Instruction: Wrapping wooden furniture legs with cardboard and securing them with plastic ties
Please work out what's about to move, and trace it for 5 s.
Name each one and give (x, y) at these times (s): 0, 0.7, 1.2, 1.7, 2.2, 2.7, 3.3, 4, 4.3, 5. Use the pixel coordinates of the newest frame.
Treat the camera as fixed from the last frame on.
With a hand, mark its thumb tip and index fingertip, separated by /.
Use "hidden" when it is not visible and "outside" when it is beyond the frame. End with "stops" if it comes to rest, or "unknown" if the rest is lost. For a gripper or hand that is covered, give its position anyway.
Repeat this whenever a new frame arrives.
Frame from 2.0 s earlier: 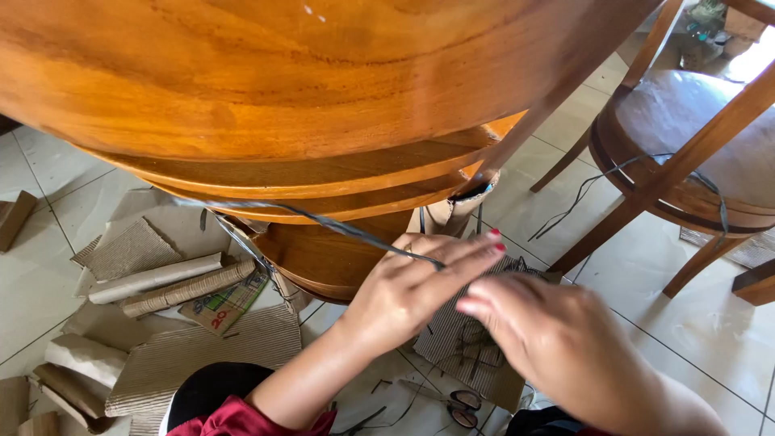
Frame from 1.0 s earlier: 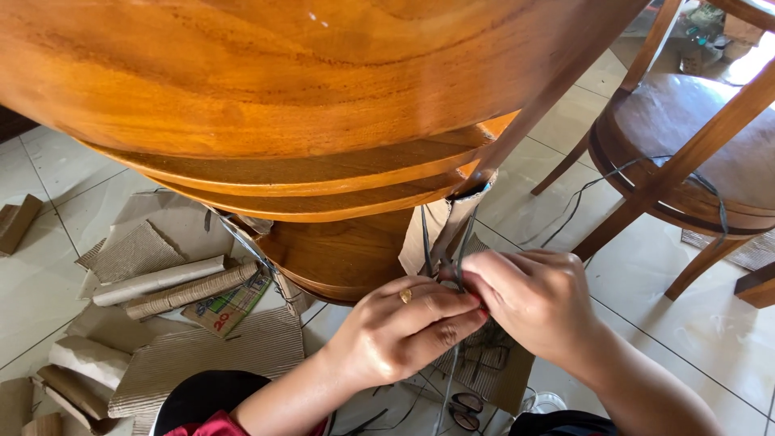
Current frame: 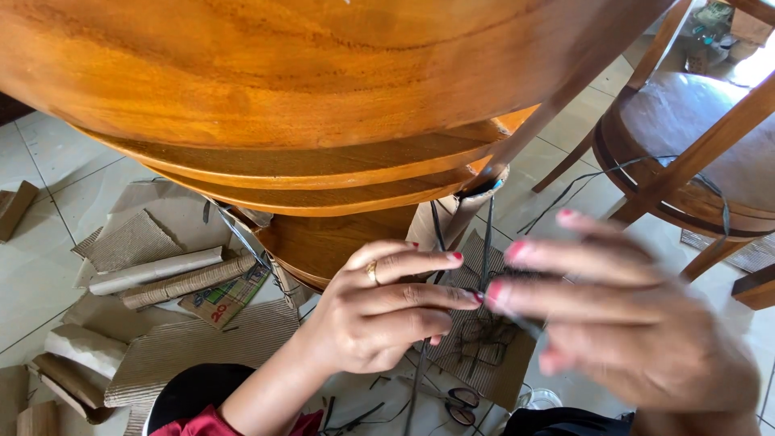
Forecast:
gray plastic tie: (477, 294) (451, 218) (442, 221) (448, 218) (452, 220) (461, 225) (460, 228) (469, 228) (465, 232) (455, 228)
left hand: (447, 327)/(439, 332) (365, 246)/(368, 264) (350, 226)/(352, 255) (348, 215)/(361, 225) (422, 236)/(417, 218) (444, 236)/(457, 235) (448, 242)/(435, 229) (455, 252)/(460, 226) (447, 248)/(454, 231) (442, 239)/(446, 231)
right hand: (535, 362)/(535, 351) (503, 199)/(535, 231) (517, 154)/(546, 199) (473, 219)/(530, 230) (465, 212)/(526, 231) (467, 209)/(517, 234) (489, 263)/(523, 273) (439, 370)/(442, 293) (484, 250)/(480, 233) (452, 244)/(466, 230)

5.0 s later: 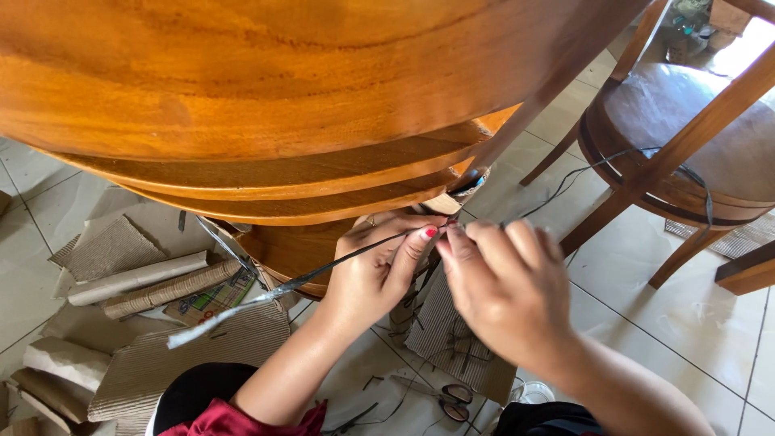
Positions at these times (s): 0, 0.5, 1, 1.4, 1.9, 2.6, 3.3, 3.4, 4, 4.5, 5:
gray plastic tie: (446, 224) (450, 219) (449, 214) (448, 227) (449, 214) (455, 192) stops
left hand: (433, 236)/(437, 227) (431, 285)/(420, 209) (433, 238)/(383, 179) (417, 230)/(398, 215) (396, 210)/(380, 210) (393, 247)/(384, 231) (377, 279)/(370, 257) (384, 278)/(377, 255) (391, 270)/(374, 256) (384, 267)/(373, 242) (379, 268)/(369, 242)
right hand: (444, 240)/(457, 226) (447, 240)/(462, 249) (458, 228)/(456, 218) (475, 235)/(461, 236) (533, 205)/(521, 200) (514, 247)/(511, 250) (470, 317)/(475, 317) (448, 326)/(450, 323) (449, 328)/(479, 328) (453, 330)/(463, 325) (431, 331)/(434, 324)

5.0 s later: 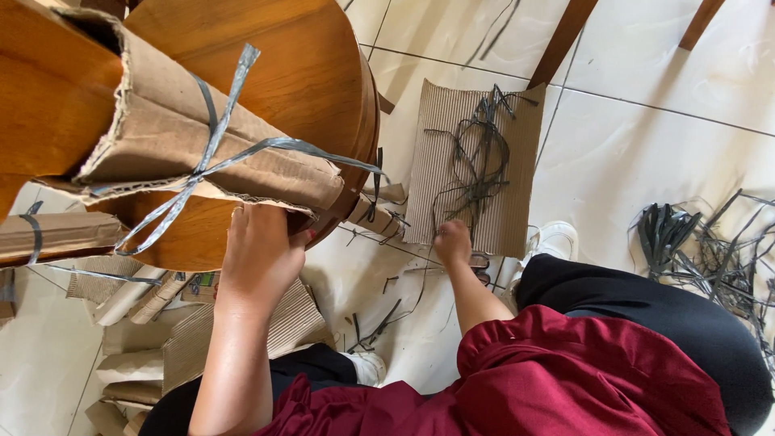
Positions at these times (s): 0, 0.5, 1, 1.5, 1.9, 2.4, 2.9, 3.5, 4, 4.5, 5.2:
gray plastic tie: (453, 210) (451, 211) (460, 137) (376, 212) (376, 208) (289, 284) (276, 301) (268, 316) (235, 347) (256, 357) (248, 325)
left hand: (311, 241)/(283, 217) (306, 243)/(280, 219) (317, 253)/(298, 220) (241, 233)/(261, 231) (244, 253)/(250, 245) (278, 308)/(262, 303) (295, 319)/(290, 312) (259, 373)/(276, 369) (236, 398)/(269, 385) (224, 392)/(255, 382) (201, 282)/(226, 301)
right hand: (440, 238)/(441, 230) (437, 236)/(437, 226) (443, 135)/(441, 116) (308, 185)/(312, 187) (342, 216)/(355, 226) (311, 365)/(301, 372) (302, 328)/(275, 324) (298, 293)/(279, 318) (264, 330)/(233, 315) (270, 332)/(287, 315) (306, 412)/(335, 409)

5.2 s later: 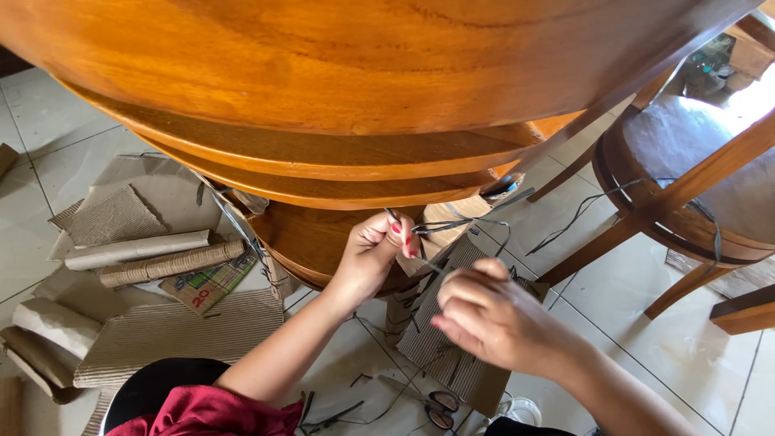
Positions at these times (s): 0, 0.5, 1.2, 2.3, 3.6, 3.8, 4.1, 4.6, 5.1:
gray plastic tie: (424, 258) (432, 241) (433, 245) (448, 260) (438, 240) (441, 241) (445, 241) (435, 246) (439, 254)
left hand: (403, 225)/(404, 243) (394, 225)/(404, 224) (430, 248)/(426, 234) (442, 262)/(440, 253) (432, 256)/(425, 225) (427, 255)/(422, 226) (425, 249)/(426, 236) (427, 251)/(418, 241) (433, 257)/(415, 214)
right hand: (439, 319)/(457, 325) (466, 260)/(487, 267) (466, 262)/(492, 273) (431, 330)/(451, 320) (450, 248)/(441, 251) (451, 246)/(441, 251) (450, 245)/(445, 251) (444, 248)/(440, 251) (442, 255)/(443, 257)

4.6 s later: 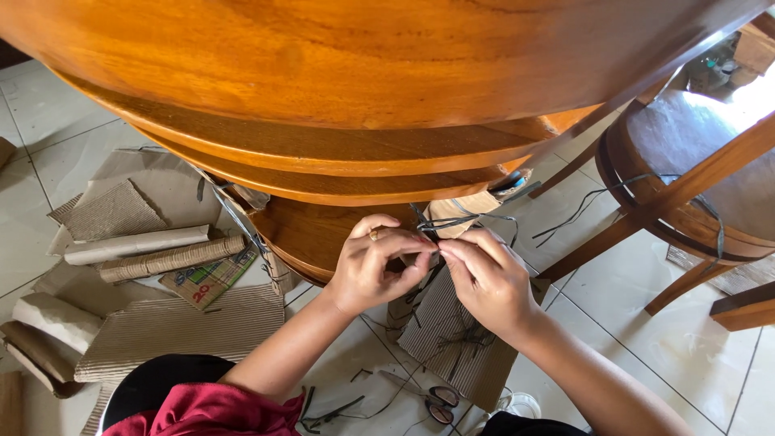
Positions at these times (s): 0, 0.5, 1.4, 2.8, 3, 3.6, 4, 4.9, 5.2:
left hand: (427, 247)/(418, 237) (433, 253)/(415, 210) (428, 261)/(401, 258) (420, 261)/(418, 251) (419, 259)/(425, 250) (406, 239)/(404, 241) (404, 245)/(403, 246) (399, 258)/(391, 237) (411, 258)/(396, 240)
right hand: (444, 245)/(440, 248) (442, 251)/(443, 253) (460, 247)/(457, 251) (444, 292)/(456, 291) (438, 298)/(446, 297) (476, 259)/(478, 258) (481, 284)/(497, 284) (465, 315)/(471, 321) (433, 335)/(437, 334)

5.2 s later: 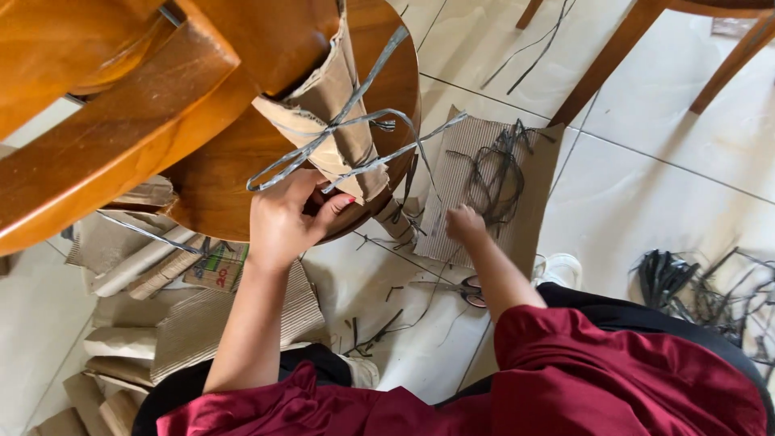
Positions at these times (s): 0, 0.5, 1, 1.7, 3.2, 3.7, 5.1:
gray plastic tie: hidden hidden hidden (476, 220) (387, 137) (362, 225) (342, 221)
left hand: (351, 196)/(326, 183) (350, 194)/(319, 191) (349, 192)/(312, 196) (345, 192)/(312, 195) (321, 183)/(311, 186) (336, 244)/(340, 236) (342, 256)/(352, 246)
right hand: (454, 229)/(459, 227) (468, 222)/(469, 215) (469, 244)/(469, 225) (458, 252)/(459, 249) (388, 153)/(396, 163) (396, 223)/(391, 229) (349, 213)/(342, 205)

